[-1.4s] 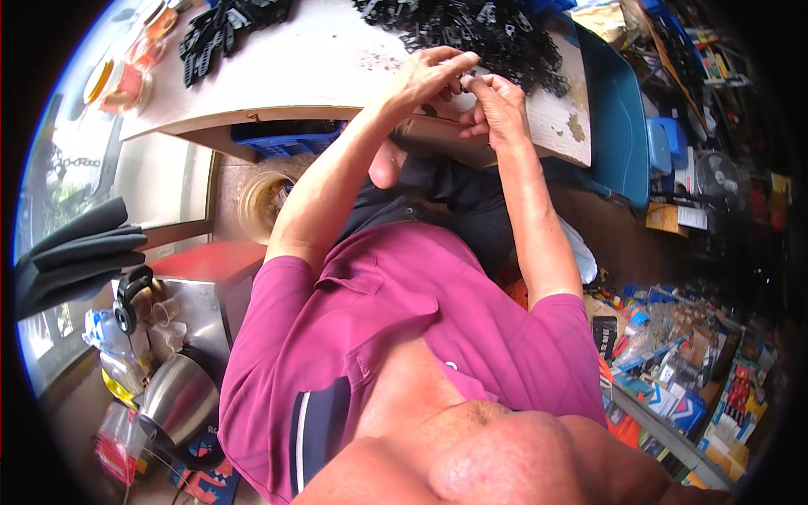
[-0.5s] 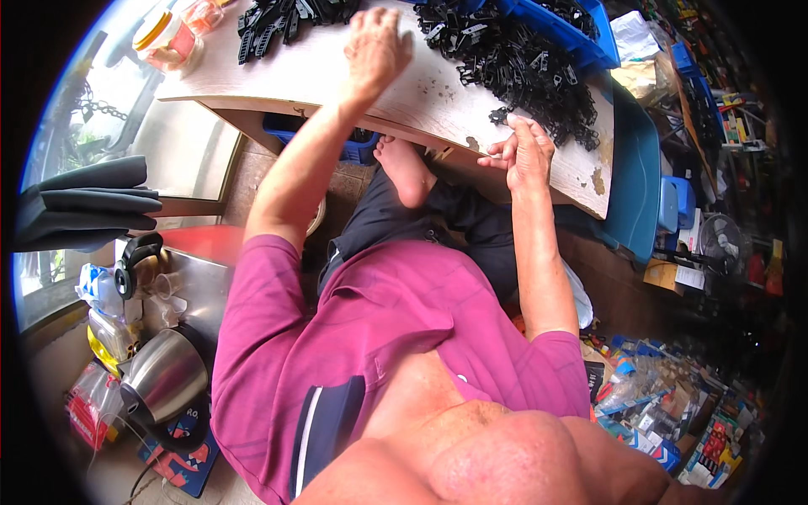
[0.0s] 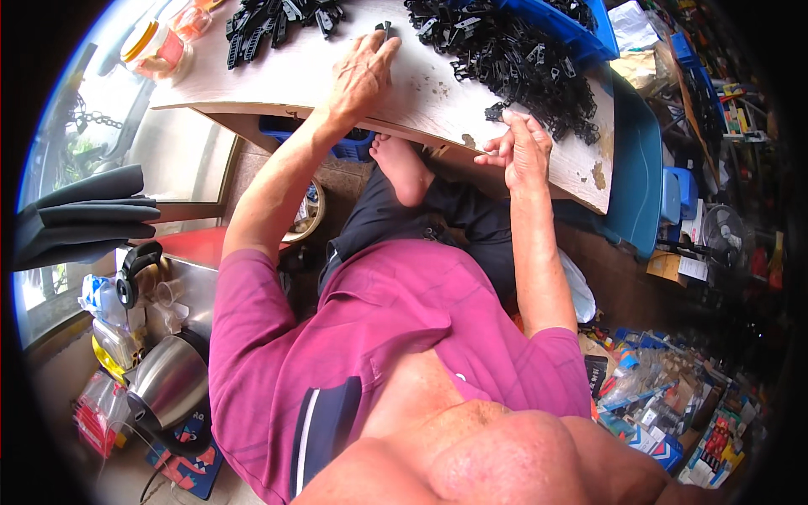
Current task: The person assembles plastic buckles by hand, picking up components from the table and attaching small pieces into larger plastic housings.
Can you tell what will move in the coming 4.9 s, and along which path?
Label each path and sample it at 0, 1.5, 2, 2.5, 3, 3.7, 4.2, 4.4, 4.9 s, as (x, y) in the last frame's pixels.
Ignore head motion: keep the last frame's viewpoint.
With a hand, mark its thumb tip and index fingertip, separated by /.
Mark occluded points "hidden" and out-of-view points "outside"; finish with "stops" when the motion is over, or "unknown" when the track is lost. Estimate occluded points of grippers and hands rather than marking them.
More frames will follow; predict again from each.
black plastic buckle housing: (384, 34) (451, 90) (471, 107) (460, 107) (422, 79) (413, 71) (431, 80) (432, 90) (436, 104)
small black buckle piece: hidden hidden hidden hidden (461, 70) (472, 65) (469, 78) (468, 84) (465, 100)
left hand: (384, 63)/(394, 40) (455, 98)/(453, 84) (469, 119)/(474, 102) (472, 108)/(473, 103) (428, 82)/(425, 72) (420, 74)/(416, 63) (438, 85)/(430, 71) (440, 100)/(434, 83) (445, 109)/(441, 93)
right hand: (509, 113)/(504, 117) (522, 106)/(516, 109) (494, 107)/(493, 110) (483, 106)/(485, 112) (471, 64)/(476, 70) (479, 65)/(477, 69) (446, 96)/(448, 100) (455, 96)/(454, 101) (480, 90)/(476, 93)

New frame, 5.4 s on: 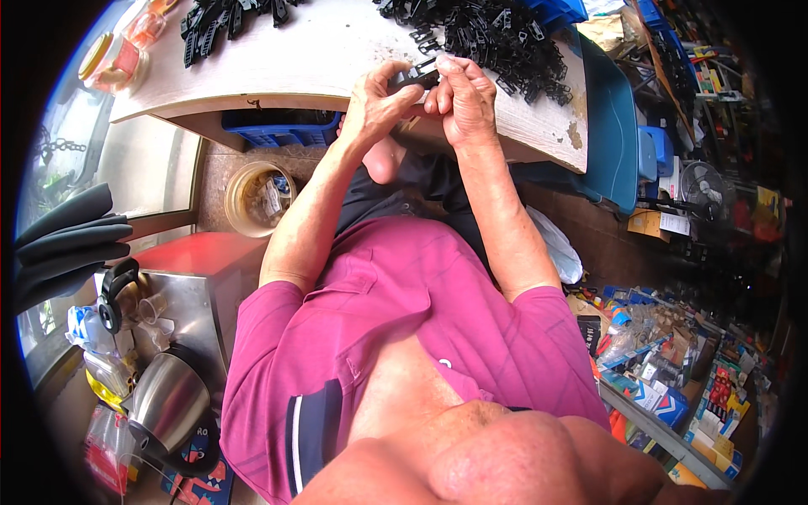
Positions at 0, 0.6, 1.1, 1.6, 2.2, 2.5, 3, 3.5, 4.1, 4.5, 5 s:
black plastic buckle housing: (412, 80) (410, 82) (428, 97) (452, 108) (625, 98) hidden hidden hidden hidden hidden hidden
small black buckle piece: hidden hidden (466, 78) (466, 78) (475, 71) (479, 67) (476, 83) (466, 83) (450, 84) (448, 85) (454, 76)
left hand: (417, 88)/(414, 73) (417, 76)/(416, 78) (428, 90)/(427, 93) (457, 103)/(454, 108) (463, 73)/(472, 62) (477, 66)/(476, 61) (478, 74)/(477, 77) (469, 65)/(458, 79) (366, 29)/(349, 20) (288, 19)/(276, 16) (334, 31)/(324, 24)
right hand: (442, 64)/(440, 64) (437, 72)/(436, 80) (461, 92)/(441, 110) (477, 104)/(459, 118) (632, 121)/(614, 117) (500, 88)/(499, 90) (474, 85)/(469, 87) (477, 82)/(473, 83) (464, 79)/(464, 84) (461, 77)/(461, 83) (468, 74)/(462, 78)

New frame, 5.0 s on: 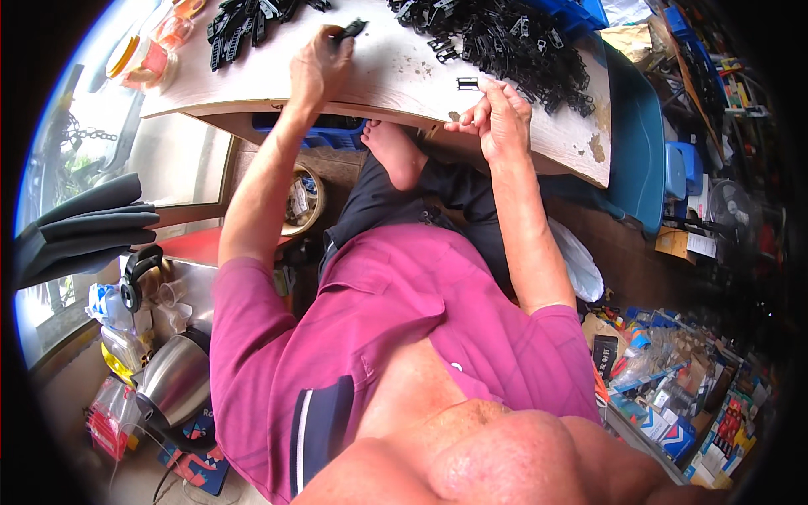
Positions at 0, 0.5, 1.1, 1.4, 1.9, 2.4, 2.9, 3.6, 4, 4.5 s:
black plastic buckle housing: (347, 33) (449, 83) (444, 86) (399, 67) (359, 51) (362, 51) (351, 45) (353, 43) (378, 58) (376, 87)
small black buckle piece: hidden hidden hidden hidden hidden (403, 21) (398, 26) (390, 51) (397, 71) hidden
left hand: (352, 39)/(342, 32) (450, 95)/(452, 78) (457, 83)/(458, 83) (401, 62)/(402, 63) (369, 54)/(361, 44) (373, 56)/(364, 45) (357, 49)/(352, 41) (361, 44)/(355, 37) (384, 63)/(381, 55) (387, 94)/(377, 81)
right hand: (483, 82)/(477, 86) (478, 75)/(477, 80) (470, 81)/(473, 88) (459, 69)/(466, 72) (401, 12)/(419, 23) (402, 13)/(417, 18) (405, 21)/(411, 27) (391, 64)/(401, 69) (389, 82)/(398, 81) (403, 99)/(399, 109)

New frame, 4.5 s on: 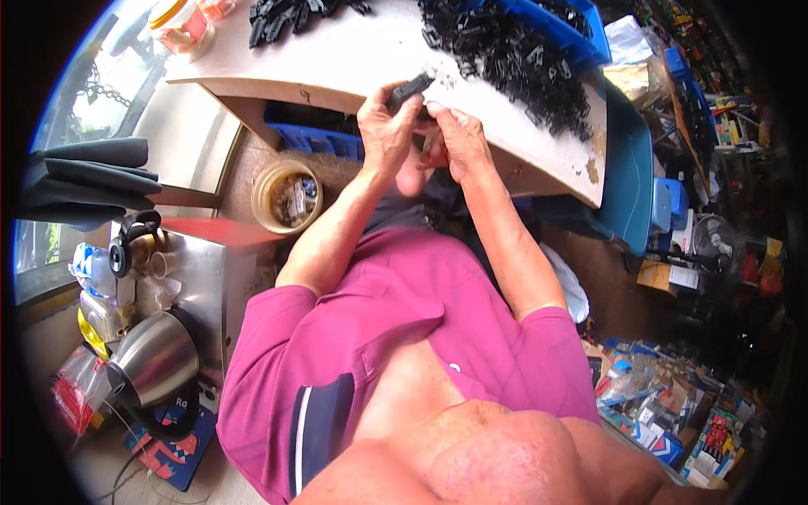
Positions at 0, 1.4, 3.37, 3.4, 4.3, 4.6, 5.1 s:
black plastic buckle housing: (409, 90) (435, 155) hidden hidden hidden hidden hidden
left hand: (419, 98)/(411, 85) (444, 159)/(440, 152) (505, 118)/(501, 125) (506, 118)/(501, 127) (356, 18)/outside (336, 22)/(336, 7) (360, 55)/(373, 45)
right hand: (431, 105)/(425, 115) (459, 146)/(462, 160) (511, 114)/(495, 125) (509, 115)/(493, 125) (505, 110)/(502, 114) stops

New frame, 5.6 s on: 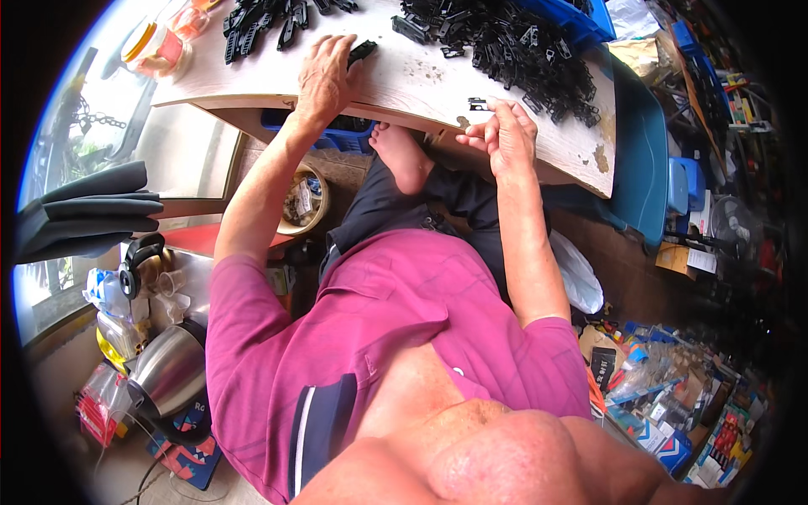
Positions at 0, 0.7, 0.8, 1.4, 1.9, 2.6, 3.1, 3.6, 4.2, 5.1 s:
black plastic buckle housing: (359, 53) (454, 97) (457, 98) (459, 101) (454, 100) (404, 62) (403, 61) (402, 62) (394, 52) (437, 53)
small black buckle piece: (478, 105) (478, 89) (472, 93) (472, 95) (463, 98) hidden hidden hidden hidden hidden
small black buckle piece: hidden hidden hidden hidden hidden hidden hidden hidden (474, 33) (457, 67)
left hand: (358, 62)/(361, 44) (453, 105)/(455, 92) (456, 108)/(459, 95) (452, 112)/(458, 98) (452, 110)/(460, 97) (407, 57)/(406, 57) (412, 66)/(405, 55) (412, 68)/(406, 56) (404, 56)/(398, 47) (446, 60)/(436, 44)
right hand: (492, 100)/(489, 105) (494, 89)/(496, 96) (485, 93)/(486, 99) (486, 94)/(489, 101) (473, 96)/(478, 105) (465, 69)/(470, 76) (467, 19)/(478, 28) (465, 13)/(474, 19) (480, 24)/(482, 28) (465, 61)/(464, 67)

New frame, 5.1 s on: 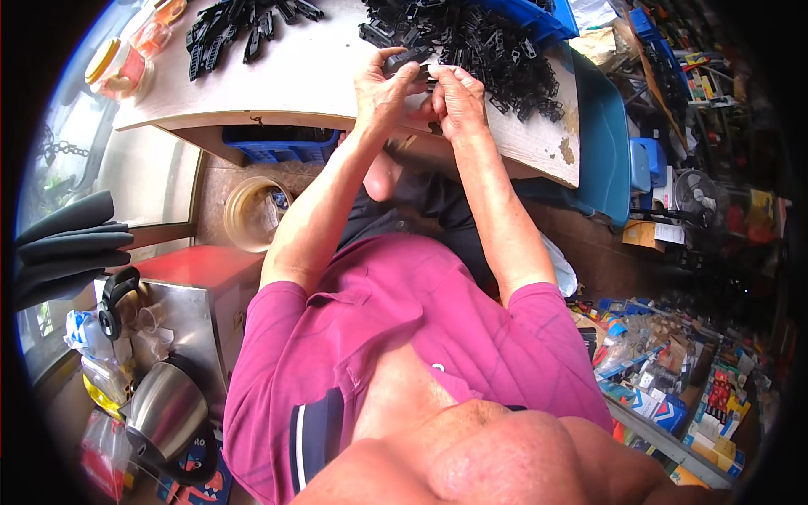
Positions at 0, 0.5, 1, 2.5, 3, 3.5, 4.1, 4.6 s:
black plastic buckle housing: (405, 59) (408, 88) (415, 91) hidden hidden hidden hidden hidden
small black buckle piece: hidden hidden hidden hidden hidden (453, 81) (443, 90) (445, 98)
left hand: (414, 66)/(403, 51) (413, 94)/(411, 81) (420, 89)/(419, 85) (412, 60)/(416, 55) (409, 60)/(404, 50) (448, 81)/(448, 64) (446, 76)/(436, 81) (385, 43)/(381, 24)
right hand: (433, 66)/(432, 73) (447, 71)/(445, 77) (439, 85)/(437, 88) (598, 132)/(583, 135) (527, 110)/(520, 118) (444, 92)/(443, 91) (453, 94)/(444, 95) (462, 94)/(457, 100)

